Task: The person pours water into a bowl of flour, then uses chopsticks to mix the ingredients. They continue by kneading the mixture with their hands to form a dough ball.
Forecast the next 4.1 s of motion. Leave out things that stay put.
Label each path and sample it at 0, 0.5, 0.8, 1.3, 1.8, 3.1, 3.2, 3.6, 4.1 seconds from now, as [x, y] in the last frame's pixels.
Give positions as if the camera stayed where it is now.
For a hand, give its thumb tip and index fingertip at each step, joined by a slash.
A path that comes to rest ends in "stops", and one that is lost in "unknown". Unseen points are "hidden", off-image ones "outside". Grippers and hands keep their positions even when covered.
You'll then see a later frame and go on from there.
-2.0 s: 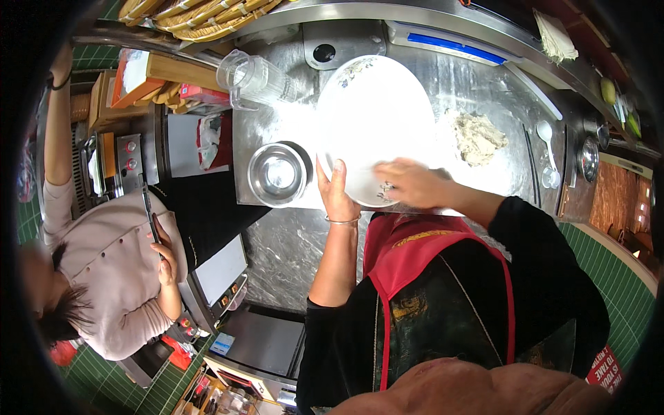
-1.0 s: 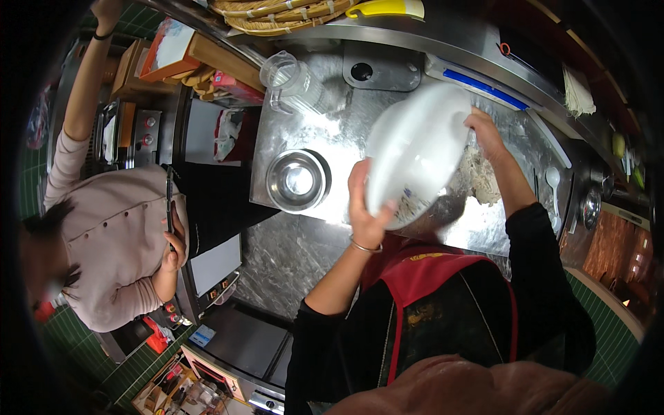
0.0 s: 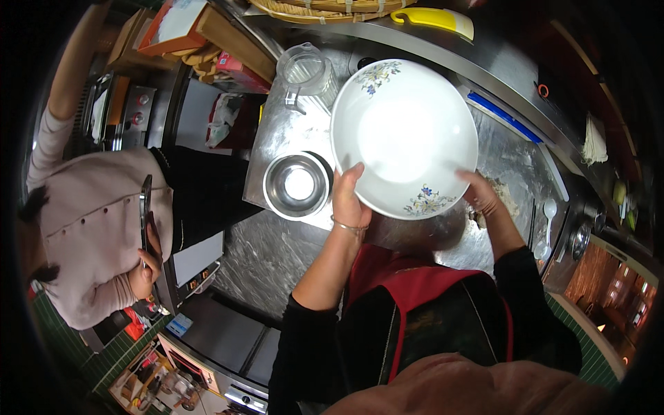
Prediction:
large white floral bowl: [405, 139] [400, 129] [391, 111] [377, 60] [388, 60] stops
clear plastic pitcher: [308, 78] [307, 76] [292, 75] [251, 120] [267, 211] outside outside outside hidden
left hand: [354, 164]/[358, 150] [298, 97]/[297, 101] [278, 95]/[289, 108] [234, 159]/[251, 167] [254, 269]/[267, 262] outside outside outside [320, 400]/[325, 399]
right hand: [463, 165]/[448, 158] [454, 179]/[441, 162] [437, 156]/[427, 151] [415, 87]/[412, 86] [456, 121]/[442, 139] [318, 351]/[324, 353] [315, 362]/[321, 364] [317, 384]/[325, 386] [387, 348]/[385, 353]

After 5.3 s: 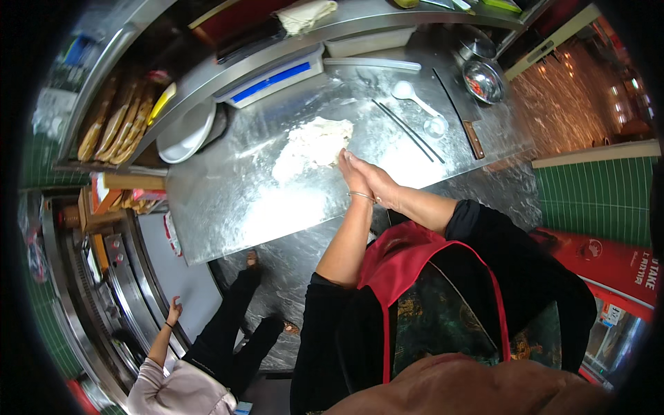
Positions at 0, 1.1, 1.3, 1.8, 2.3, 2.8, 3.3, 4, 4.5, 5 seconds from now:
white plastic spoon: [412, 96] [402, 94] [403, 93] [351, 72] hidden hidden hidden hidden hidden hidden
pair of black chopsticks: [409, 131] [409, 131] [409, 131] [409, 131] [409, 131] [409, 131] [407, 133] [446, 99] stops
small clear pitcher lid: [437, 127] [437, 127] [437, 127] [437, 127] [437, 127] [437, 127] [438, 131] [468, 128] [410, 185] [377, 399]
translucent white plastic box: [371, 50] [371, 50] [371, 50] [371, 50] [357, 57] [362, 56] [370, 50] stops
left hand: [343, 153]/[345, 149] [278, 82]/[261, 76] [282, 80]/[272, 70] [275, 67]/[268, 61] [282, 77]/[276, 67] [378, 124]/[382, 111] [407, 143]/[410, 132] [450, 129]/[444, 119] [396, 193]/[402, 178] [379, 398]/[372, 398]
right hand: [354, 158]/[345, 163] [420, 108]/[423, 101] [419, 110]/[421, 103] [370, 79]/[373, 86] [379, 58]/[380, 60] [387, 68]/[386, 61] [438, 147]/[436, 123] [465, 140]/[467, 114] [418, 197]/[390, 165] [386, 313]/[362, 313]

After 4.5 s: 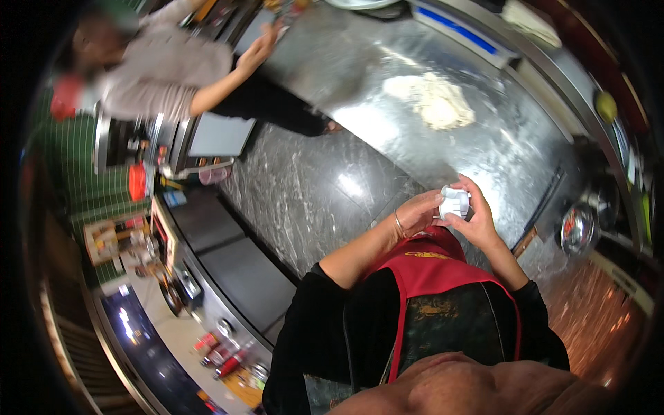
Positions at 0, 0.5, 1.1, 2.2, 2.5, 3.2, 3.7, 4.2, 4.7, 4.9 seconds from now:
small clear pitcher lid: [453, 203] [257, 290] [226, 355] [222, 354] [224, 353] hidden hidden hidden hidden hidden
left hand: [440, 194]/[455, 193] [257, 292]/[254, 287] [229, 350]/[223, 360] [216, 348]/[223, 362] [216, 349]/[224, 362] [268, 256]/[255, 250] [353, 138]/[339, 120] [423, 99]/[419, 80] [437, 55]/[454, 50] [442, 48]/[461, 42]
right hand: [447, 217]/[460, 176] [334, 250]/[322, 230] [289, 287]/[279, 282] [286, 293]/[279, 286] [285, 293]/[279, 286] [405, 218]/[416, 209] [535, 191]/[542, 190] [490, 123]/[487, 114] [429, 113]/[418, 107] [404, 118]/[400, 114]

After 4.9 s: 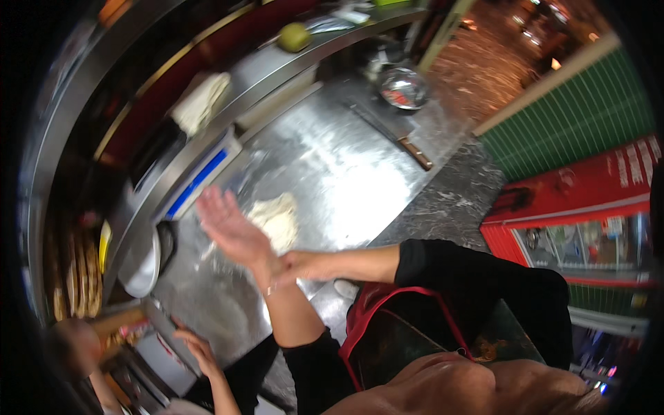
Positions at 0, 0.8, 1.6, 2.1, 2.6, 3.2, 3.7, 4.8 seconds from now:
lump of dough: [274, 221] [274, 221] [263, 243] [270, 243] [265, 239] [267, 241] [260, 231] [259, 233]
left hand: [202, 224]/[199, 195] [259, 226]/[240, 218] [240, 257]/[237, 256] [232, 229]/[228, 226] [214, 223]/[220, 231] [240, 234]/[237, 232] [233, 228]/[236, 233] [239, 229]/[239, 232]
right hand: [275, 281]/[268, 280] [281, 190]/[275, 180] [245, 226]/[242, 222] [231, 222]/[231, 223] [217, 217]/[229, 216] [239, 227]/[243, 227] [227, 221]/[241, 221] [243, 223]/[251, 223]

